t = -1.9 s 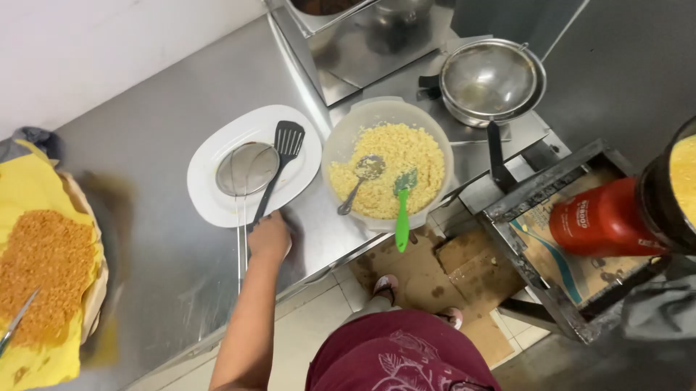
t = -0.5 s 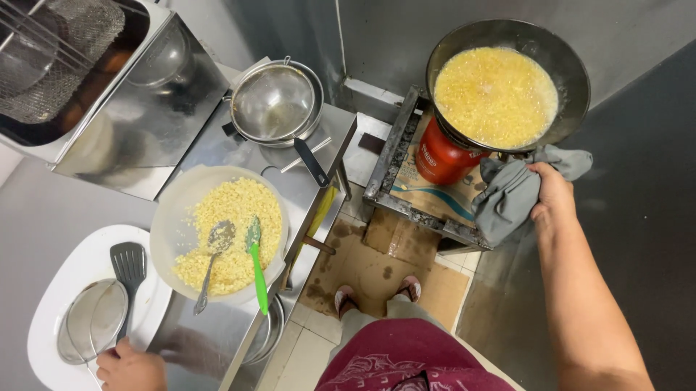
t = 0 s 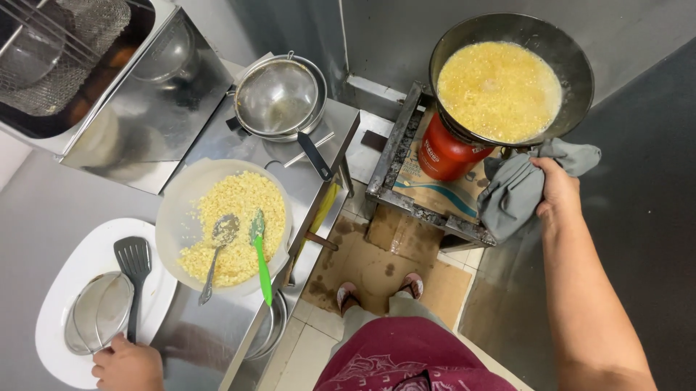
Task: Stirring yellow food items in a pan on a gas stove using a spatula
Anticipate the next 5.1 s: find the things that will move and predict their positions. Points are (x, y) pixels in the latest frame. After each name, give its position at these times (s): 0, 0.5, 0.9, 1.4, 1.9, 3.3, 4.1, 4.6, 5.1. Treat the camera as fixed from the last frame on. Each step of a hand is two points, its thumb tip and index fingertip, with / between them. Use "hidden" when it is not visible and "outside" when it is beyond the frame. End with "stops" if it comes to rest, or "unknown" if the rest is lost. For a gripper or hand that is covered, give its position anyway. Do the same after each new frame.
black slotted spatula: (137, 281) (137, 282) (135, 215) (456, 98) (467, 118) (454, 99) (484, 97) (503, 84) (488, 113)
left hand: (126, 344)/(118, 336) (140, 337)/(146, 334) (126, 313)/(120, 284) (406, 169)/(417, 142) (441, 129)/(436, 136) (429, 122)/(424, 131) (452, 115)/(450, 120) (473, 111)/(473, 109) (453, 117)/(449, 124)

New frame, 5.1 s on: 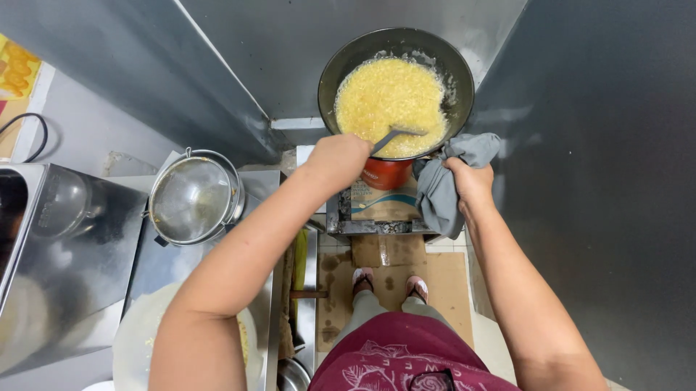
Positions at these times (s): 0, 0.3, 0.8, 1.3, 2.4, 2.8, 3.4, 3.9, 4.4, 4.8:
black slotted spatula: (389, 136) (360, 128) (383, 129) (385, 97) (342, 140) (334, 116) (326, 100) (324, 107) (326, 116) (340, 141)
gray cloth: (446, 181) (445, 182) (445, 181) (445, 180) (462, 176) (463, 178) (465, 177) (460, 182) (462, 178) (464, 177)
left hand: (357, 157)/(358, 163) (326, 148)/(320, 144) (356, 157)/(356, 159) (357, 131)/(362, 129) (325, 179)/(329, 177) (317, 157)/(315, 149) (309, 141)/(308, 137) (304, 155)/(307, 146) (305, 166)/(308, 157) (298, 166)/(304, 170)
right hand: (441, 159)/(463, 153) (441, 160)/(462, 154) (442, 159)/(463, 154) (443, 159)/(463, 154) (457, 151)/(482, 148) (449, 155)/(472, 149) (452, 156)/(473, 149) (443, 161)/(458, 157) (449, 158)/(469, 149) (452, 154)/(474, 144)

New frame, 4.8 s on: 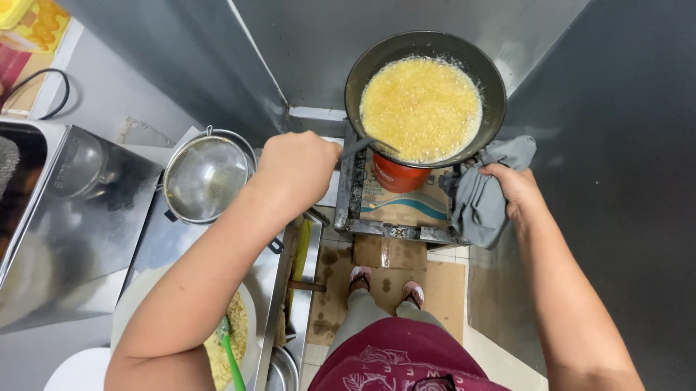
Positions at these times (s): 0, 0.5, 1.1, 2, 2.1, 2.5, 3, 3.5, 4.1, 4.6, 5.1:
black slotted spatula: (364, 142) (392, 119) (412, 92) (372, 137) (372, 147) (404, 133) (414, 130) (417, 121) (389, 120) (387, 129) (389, 135)
left hand: (319, 162)/(324, 167) (355, 147)/(361, 146) (391, 126)/(392, 124) (330, 159)/(328, 156) (330, 167)/(327, 164) (368, 159)/(374, 157) (385, 158)/(387, 161) (389, 157)/(391, 157) (375, 159)/(374, 162) (377, 168)/(376, 174) (384, 177)/(383, 186)

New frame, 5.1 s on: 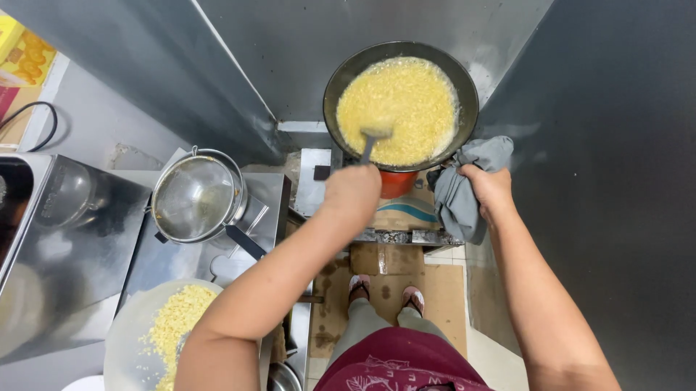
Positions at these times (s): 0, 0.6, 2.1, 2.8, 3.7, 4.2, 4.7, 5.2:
black slotted spatula: (370, 143) (400, 149) (402, 134) (375, 141) (369, 122) (393, 143) (390, 105) (358, 138)
left hand: (369, 184)/(368, 194) (390, 188)/(390, 188) (388, 174)/(388, 174) (370, 188)/(372, 198) (340, 142)/(338, 153) (367, 173)/(368, 177) (363, 139)/(365, 134) (344, 173)/(342, 175)

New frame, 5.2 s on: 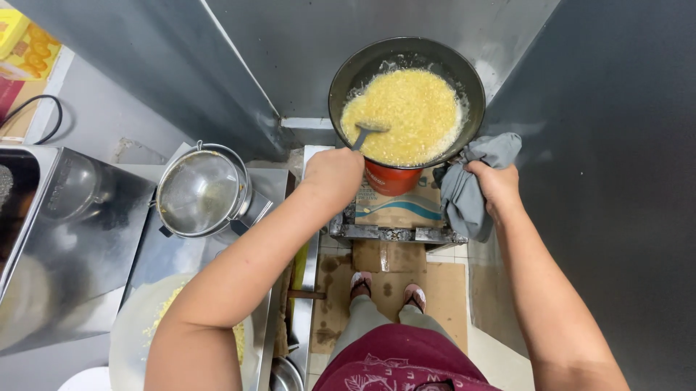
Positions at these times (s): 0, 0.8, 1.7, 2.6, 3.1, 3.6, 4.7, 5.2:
black slotted spatula: (363, 134) (381, 125) (385, 119) (399, 120) (393, 117) (386, 121) (392, 139) (366, 145)
left hand: (348, 168)/(346, 170) (361, 157)/(362, 160) (372, 158)/(371, 157) (382, 157)/(384, 157) (377, 158)/(378, 155) (378, 159)/(377, 160) (387, 177)/(388, 176) (324, 166)/(321, 170)

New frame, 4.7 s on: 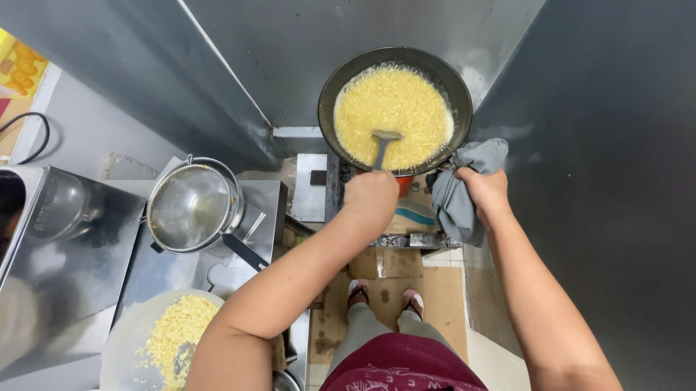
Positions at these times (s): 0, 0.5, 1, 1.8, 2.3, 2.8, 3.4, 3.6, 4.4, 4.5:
black slotted spatula: (382, 148) (355, 156) (377, 129) (385, 144) (349, 163) (367, 132) (370, 156) (393, 136) (374, 159) (396, 152)
left hand: (379, 186)/(379, 185) (314, 178)/(311, 182) (345, 154)/(347, 161) (356, 182)/(358, 183) (300, 182)/(302, 192) (341, 169)/(344, 169) (362, 197)/(361, 203) (372, 173)/(374, 175) (368, 200)/(368, 209) (377, 192)/(380, 196)

